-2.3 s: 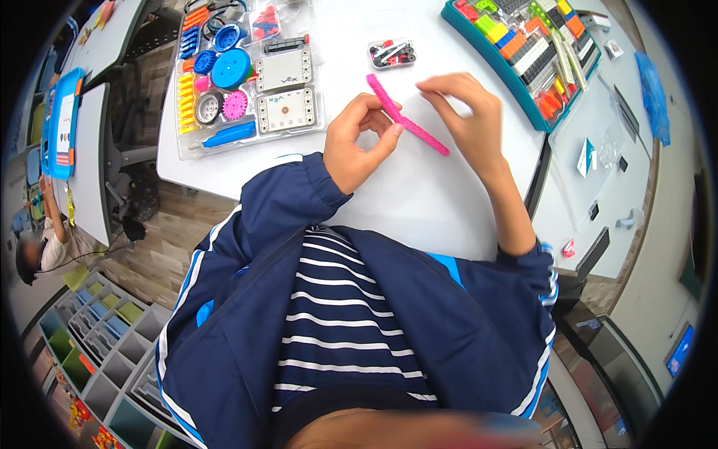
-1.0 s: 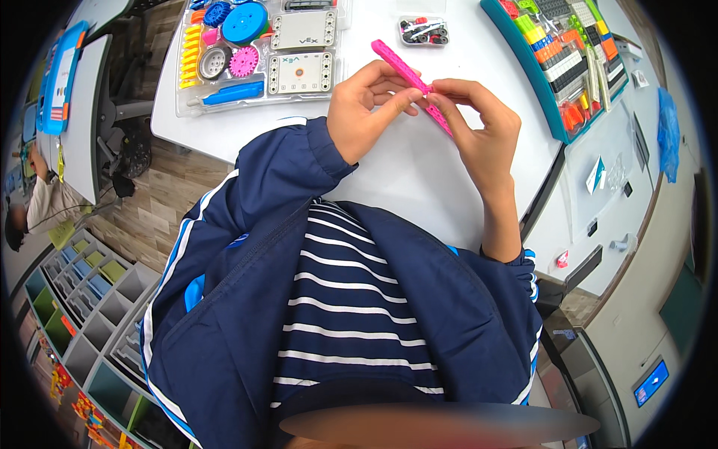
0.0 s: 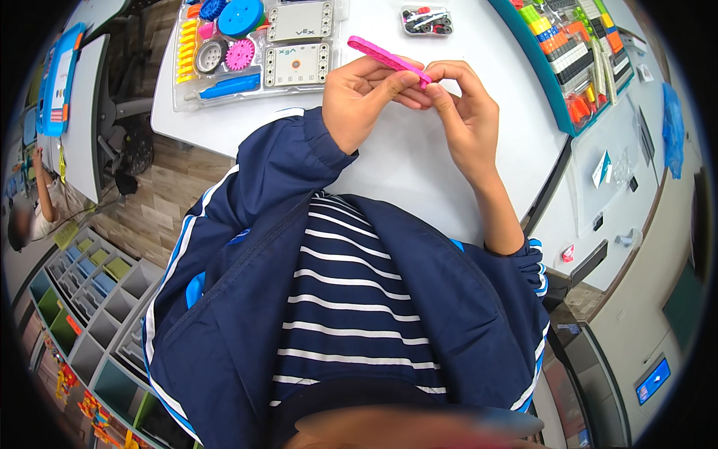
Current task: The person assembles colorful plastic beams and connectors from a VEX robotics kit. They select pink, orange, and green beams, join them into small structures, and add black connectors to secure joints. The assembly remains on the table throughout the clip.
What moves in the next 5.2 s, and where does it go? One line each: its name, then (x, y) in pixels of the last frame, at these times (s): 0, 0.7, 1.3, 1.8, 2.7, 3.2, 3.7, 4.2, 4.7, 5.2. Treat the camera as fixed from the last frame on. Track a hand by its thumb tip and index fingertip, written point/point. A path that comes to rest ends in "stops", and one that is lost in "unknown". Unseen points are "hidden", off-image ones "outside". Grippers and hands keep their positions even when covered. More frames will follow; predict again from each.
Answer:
pink straight beam: (388, 59) (413, 59) (418, 65) (419, 64) (415, 74) (436, 89) (432, 85) (432, 83) (414, 79) (416, 78)
pink straight beam: (425, 84) (463, 102) (448, 106) (449, 105) (440, 110) (436, 110) (442, 117) stops
left hand: (408, 75)/(418, 65) (419, 85)/(424, 70) (422, 87)/(422, 76) (424, 91)/(424, 75) (414, 101)/(411, 74) (409, 116)/(424, 82) (407, 117)/(422, 97) (411, 119)/(421, 104) (405, 117)/(412, 104) (406, 115)/(413, 101)
right hand: (427, 86)/(425, 72) (450, 113)/(454, 98) (442, 111)/(435, 96) (443, 110)/(437, 93) (447, 120)/(449, 104) (444, 123)/(445, 103) (435, 123)/(439, 98) (436, 123)/(437, 103) (422, 117)/(424, 89) (527, 81)/(533, 63)

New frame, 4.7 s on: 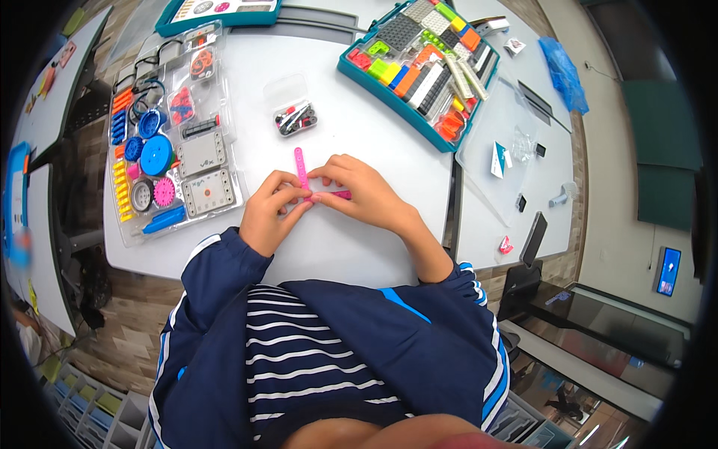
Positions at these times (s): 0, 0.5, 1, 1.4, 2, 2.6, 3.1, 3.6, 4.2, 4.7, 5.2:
short lime green beam: hidden hidden hidden hidden hidden hidden hidden hidden hidden (462, 11) (362, 187)
right hand: (318, 201)/(312, 177) (392, 130)/(393, 111) (475, 46)/(482, 47) (476, 38)/(480, 37) (464, 25)/(464, 20) (443, 11)/(441, 4) (443, 5)/(443, 6) (446, 13)/(444, 6) (449, 14)/(441, 9) (454, 7)/(453, 2) (370, 175)/(361, 170)

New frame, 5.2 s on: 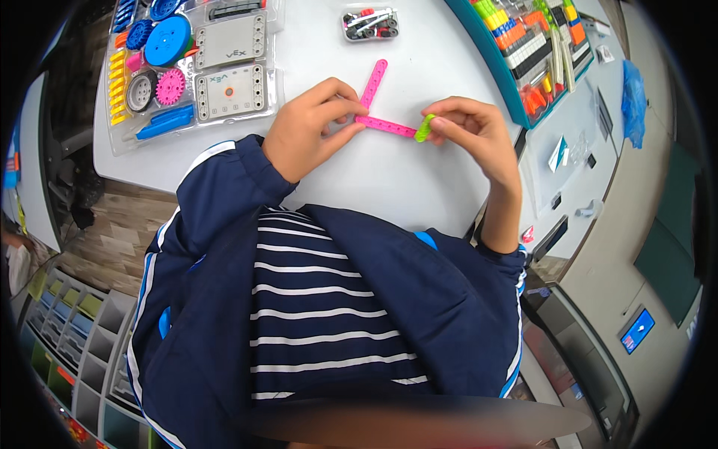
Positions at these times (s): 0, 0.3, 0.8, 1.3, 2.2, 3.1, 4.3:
short lime green beam: (425, 128) (419, 126) (413, 127) (573, 20) hidden hidden hidden
right hand: (439, 118)/(429, 107) (428, 121)/(419, 112) (419, 123)/(416, 115) (573, 31)/(573, 24) outside (540, 21)/(541, 14) (518, 17)/(532, 18)

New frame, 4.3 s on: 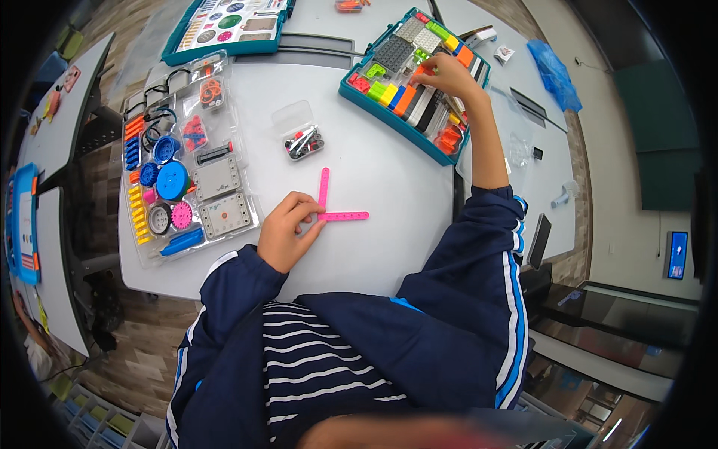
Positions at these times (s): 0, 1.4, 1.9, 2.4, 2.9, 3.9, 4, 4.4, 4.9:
pink straight beam: (323, 191) (323, 192) (325, 193) (325, 202) (324, 199) (309, 192) (309, 187) (315, 173) (313, 174)
pink straight beam: (344, 216) (341, 218) (341, 218) (346, 223) (347, 221) (389, 191) (389, 191) (386, 195) (370, 207)
orange L-shaped beam: (418, 77) (436, 55) (335, 117) (337, 207) (337, 207) (337, 207) (337, 207) (330, 191) (327, 189)
left hand: (320, 223)/(322, 210) (320, 221)/(323, 204) (322, 223)/(328, 207) (328, 234)/(333, 215) (322, 230)/(328, 206) (309, 220)/(309, 192) (320, 222)/(326, 198) (331, 215)/(337, 201) (326, 212)/(333, 196)
right hand: (413, 78)/(426, 70) (447, 37)/(442, 36) (350, 81)/(348, 83) (347, 159)/(348, 151) (346, 231)/(344, 209) (385, 191)/(386, 179) (385, 191)/(387, 180) (382, 197)/(382, 186) (364, 214)/(363, 203)

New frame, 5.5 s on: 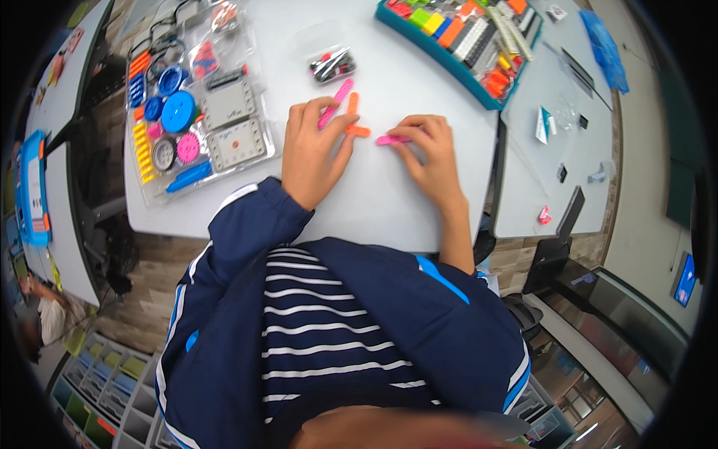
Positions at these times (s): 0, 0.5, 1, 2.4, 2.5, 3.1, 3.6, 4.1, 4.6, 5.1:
pink straight beam: (335, 102) (324, 102) (315, 121) stops
pink straight beam: (396, 139) (401, 139) (358, 176) stops
short red beam: hidden hidden hidden outside outside outside outside (383, 131) (379, 137) (380, 130)
left hand: (345, 137)/(355, 116) (325, 141)/(336, 113) (320, 160)/(329, 133) (326, 166)/(335, 144) (326, 167)/(335, 144) (327, 162)/(335, 142) (327, 157)/(337, 139) stops
right hand: (394, 146)/(395, 135) (391, 147)/(395, 134) (438, 84)/(442, 68) outside outside outside outside (392, 127)/(391, 121) (383, 146)/(391, 125) (382, 142)/(386, 122)

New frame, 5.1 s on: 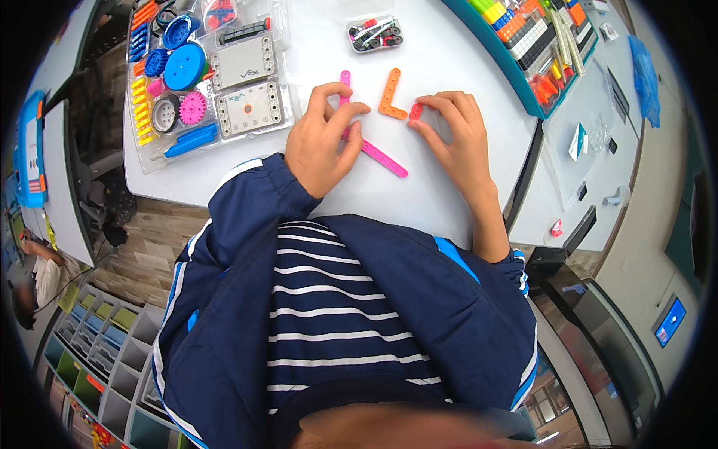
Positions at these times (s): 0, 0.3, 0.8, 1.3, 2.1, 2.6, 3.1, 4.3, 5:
short lime green beam: hidden hidden hidden hidden outside outside outside (431, 89) (431, 89)
left hand: (353, 127)/(366, 111) (351, 126)/(363, 110) (409, 131)/(429, 99) (416, 125)/(433, 97) (411, 125)/(421, 94) (412, 124)/(424, 91) (415, 122)/(424, 72) (413, 122)/(425, 100) (412, 122)/(422, 98)
right hand: (414, 124)/(423, 104) (415, 126)/(424, 101) outside outside outside outside unknown

